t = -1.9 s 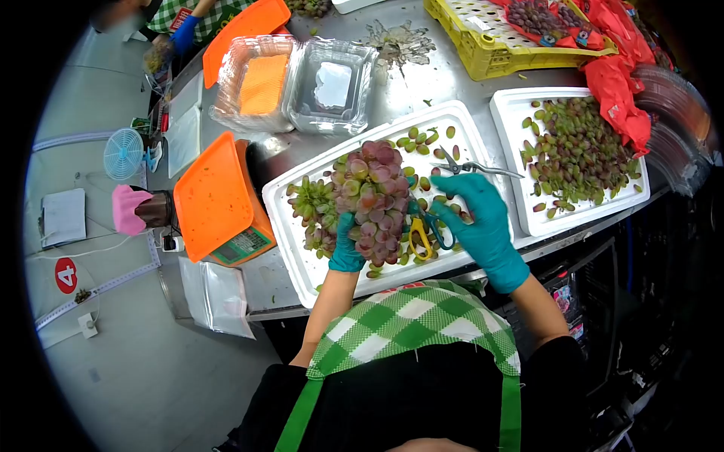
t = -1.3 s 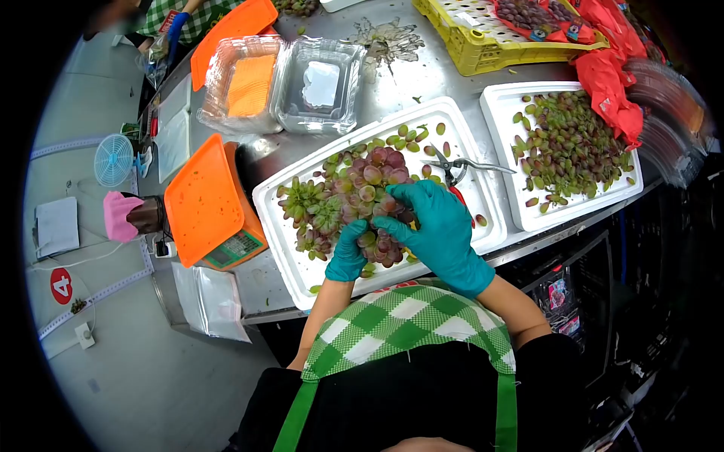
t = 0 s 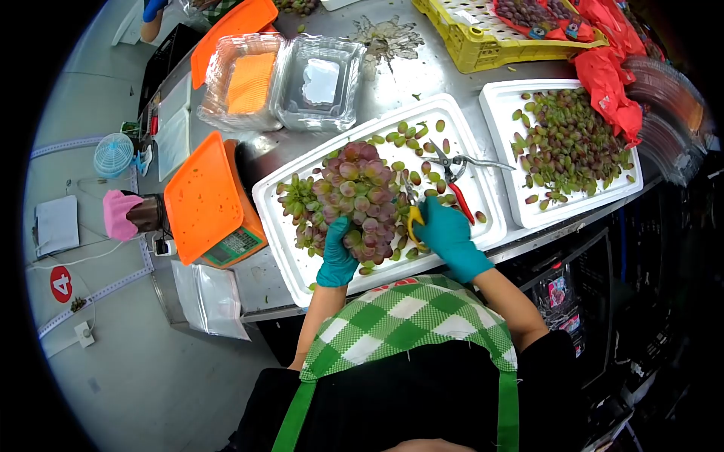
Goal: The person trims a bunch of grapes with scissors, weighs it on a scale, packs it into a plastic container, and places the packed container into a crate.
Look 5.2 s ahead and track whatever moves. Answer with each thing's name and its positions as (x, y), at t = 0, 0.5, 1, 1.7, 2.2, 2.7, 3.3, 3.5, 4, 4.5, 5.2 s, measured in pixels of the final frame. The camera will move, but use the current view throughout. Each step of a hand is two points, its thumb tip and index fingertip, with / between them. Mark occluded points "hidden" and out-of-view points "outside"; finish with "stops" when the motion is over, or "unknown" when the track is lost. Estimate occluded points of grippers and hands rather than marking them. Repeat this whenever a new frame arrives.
yellow and green handled scissors: (414, 215) (436, 214) (440, 213) (459, 195) (447, 221) (440, 230) (443, 225) (442, 227) (448, 235) (440, 233) (448, 196)
left hand: (343, 220)/(352, 195) (347, 223)/(357, 196) (361, 228)/(355, 199) (341, 221)/(347, 199) (343, 222)/(358, 187) (357, 240)/(353, 207) (363, 240)/(349, 202) (361, 239)/(349, 203) (362, 240)/(348, 202) (363, 244)/(349, 203) (367, 239)/(356, 193)
right hand: (415, 227)/(426, 203) (446, 230)/(435, 189) (446, 222)/(436, 182) (464, 212)/(466, 180) (448, 243)/(439, 201) (445, 252)/(439, 213) (448, 246)/(443, 206) (447, 249)/(440, 210) (453, 260)/(449, 249) (447, 260)/(445, 220) (440, 224)/(442, 191)

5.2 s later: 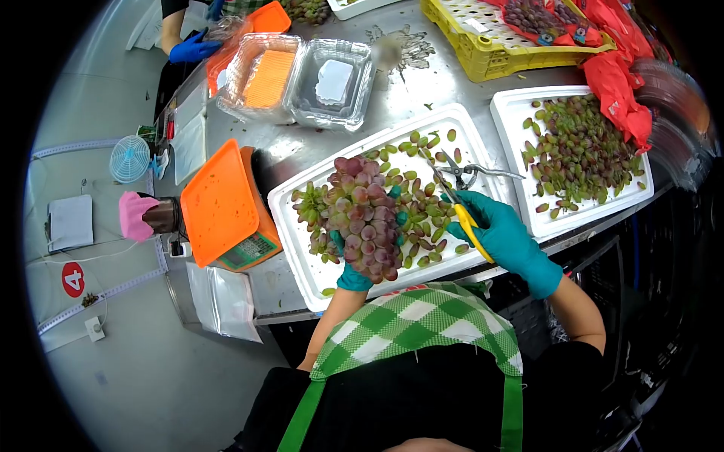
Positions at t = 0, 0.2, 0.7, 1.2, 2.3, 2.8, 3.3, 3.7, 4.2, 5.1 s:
bunch of red-green grapes: (364, 216) (375, 211) (388, 210) (400, 212) (376, 216) (376, 215) (362, 213) (336, 221) (325, 227) (316, 225)
yellow and green handled scissors: (457, 205) (456, 211) (448, 228) (453, 215) (453, 182) (418, 222) (395, 225) stops
red-handled metal pruning shears: (465, 173) (465, 173) (465, 173) (465, 173) (465, 173) (465, 173) (465, 173) (465, 173) (478, 186) (379, 240)
left hand: (378, 246)/(368, 201) (383, 246)/(373, 197) (393, 247)/(376, 190) (403, 242)/(380, 180) (356, 241)/(372, 213) (360, 242)/(377, 212) (365, 250)/(354, 215) (343, 254)/(330, 221) (333, 252)/(320, 218) (347, 245)/(288, 219)
right hand: (449, 232)/(452, 200) (452, 241)/(453, 204) (450, 252)/(449, 215) (472, 230)/(476, 209) (452, 201)/(462, 173) (439, 224)/(423, 210) (459, 220)/(478, 157) (464, 227)/(479, 165) (488, 223)/(488, 169) (373, 272)/(374, 227)

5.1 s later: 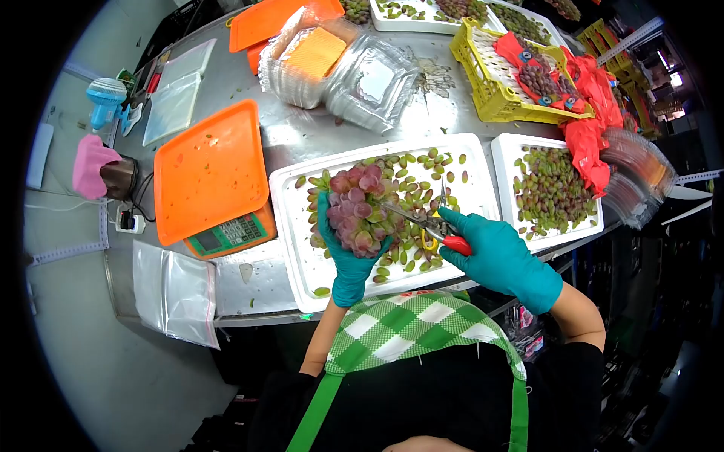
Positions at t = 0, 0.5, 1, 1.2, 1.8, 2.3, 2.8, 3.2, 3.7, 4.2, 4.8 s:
bunch of red-green grapes: (360, 209) (361, 209) (368, 208) (370, 209) (389, 216) (371, 215) (375, 217) (385, 214) (380, 214) (367, 220) (381, 227)
yellow and green handled scissors: (431, 233) (431, 233) (431, 233) (431, 233) (431, 233) (431, 233) (431, 233) (444, 216) (450, 217) (453, 208) (475, 205)
red-handled metal pruning shears: (438, 229) (429, 227) (446, 221) (443, 222) (459, 199) (486, 184) (481, 204) stops
left hand: (390, 234)/(324, 198) (391, 225)/(340, 196) (386, 236)/(344, 211) (387, 240)/(343, 209) (408, 249)/(358, 199) (374, 238)/(352, 214) (375, 248)/(368, 222) (393, 249)/(363, 210) (383, 243)/(364, 216) (357, 247)/(364, 219) (359, 242)/(379, 222)
right hand: (446, 254)/(447, 215) (436, 250)/(444, 224) (451, 243)/(458, 214) (455, 245)/(458, 208) (496, 206)/(482, 166) (500, 207)/(499, 163) (461, 223)/(475, 195) (431, 239)/(446, 210) (450, 241)/(454, 221) (447, 232)/(458, 202) (452, 222)/(442, 183)

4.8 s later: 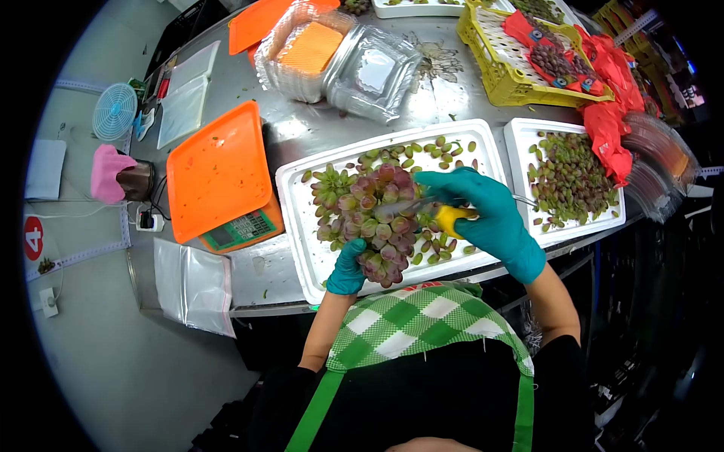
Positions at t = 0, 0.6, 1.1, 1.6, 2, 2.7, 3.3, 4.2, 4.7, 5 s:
yellow and green handled scissors: (439, 210) (410, 222) (439, 197) (442, 210) (447, 207) (463, 218) (478, 214) (471, 212) (482, 216) (478, 223)
left hand: (354, 238)/(379, 215) (374, 243)/(392, 227) unknown
right hand: (442, 220)/(423, 179) (425, 220)/(393, 195) (467, 225)/(446, 191) (470, 234)/(452, 203) (466, 233)/(448, 205) (462, 246)/(458, 209) (472, 239)/(466, 212) (451, 237)/(453, 213) (450, 240)/(453, 215) (443, 245)/(451, 225)

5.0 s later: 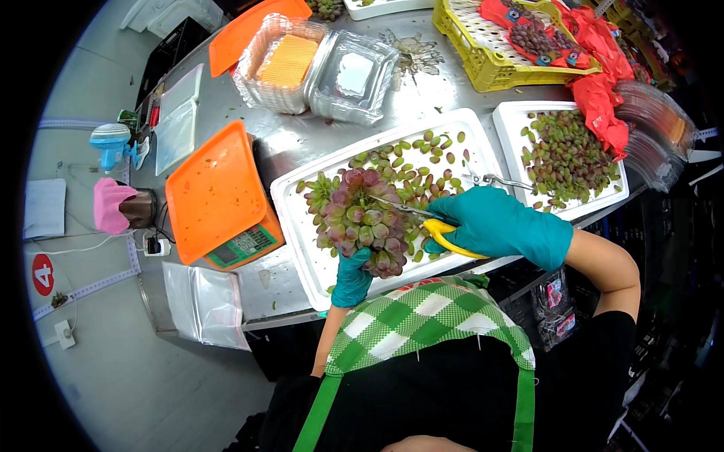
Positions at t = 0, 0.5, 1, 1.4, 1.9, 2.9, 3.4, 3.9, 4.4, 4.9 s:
bunch of red-green grapes: (365, 220) (365, 221) hidden hidden hidden (376, 206) (402, 202) (380, 204) (364, 205) (369, 207)
yellow and green handled scissors: (431, 221) (431, 225) (441, 220) (438, 219) (442, 201) (411, 169) (439, 188) (415, 168) (392, 201) (376, 193)
right hand: (431, 242)/(440, 220) (431, 248)/(441, 229) (456, 233)/(468, 217) (454, 232)/(450, 210) (454, 217)/(446, 186) (401, 178)/(395, 160) (424, 181)/(394, 179) (403, 175)/(395, 157) (380, 213)/(378, 159) (391, 201)/(376, 162)

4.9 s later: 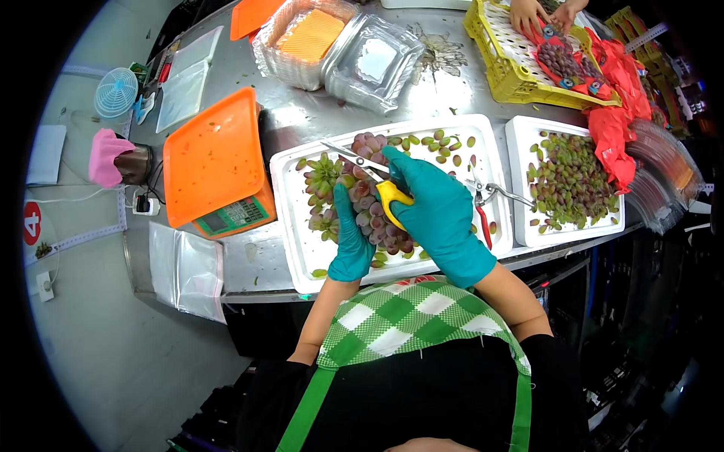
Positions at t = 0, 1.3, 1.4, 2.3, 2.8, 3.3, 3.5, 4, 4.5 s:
bunch of red-green grapes: (371, 197) (349, 193) (347, 191) (352, 190) (349, 195) (379, 184) (380, 184) (356, 196) (357, 188)
yellow and green handled scissors: (384, 184) (449, 175) (438, 195) (439, 220) (443, 227) (426, 181) (431, 183) (429, 191) (429, 183)
left hand: (337, 190)/(367, 175) (307, 189)/(339, 158) (313, 187)/(339, 157) (311, 185)/(344, 153) (306, 194)/(340, 160) (342, 195)/(357, 161) (355, 198)/(356, 160) (326, 208)/(340, 177) (349, 207)/(326, 175)
right hand: (396, 195)/(389, 152) (436, 192)/(443, 145) (418, 213)/(426, 163) (463, 214)/(450, 196) (457, 223)/(444, 202) (406, 199)/(411, 162) (408, 198)/(415, 165) (444, 202)/(422, 161) (459, 202)/(455, 162)

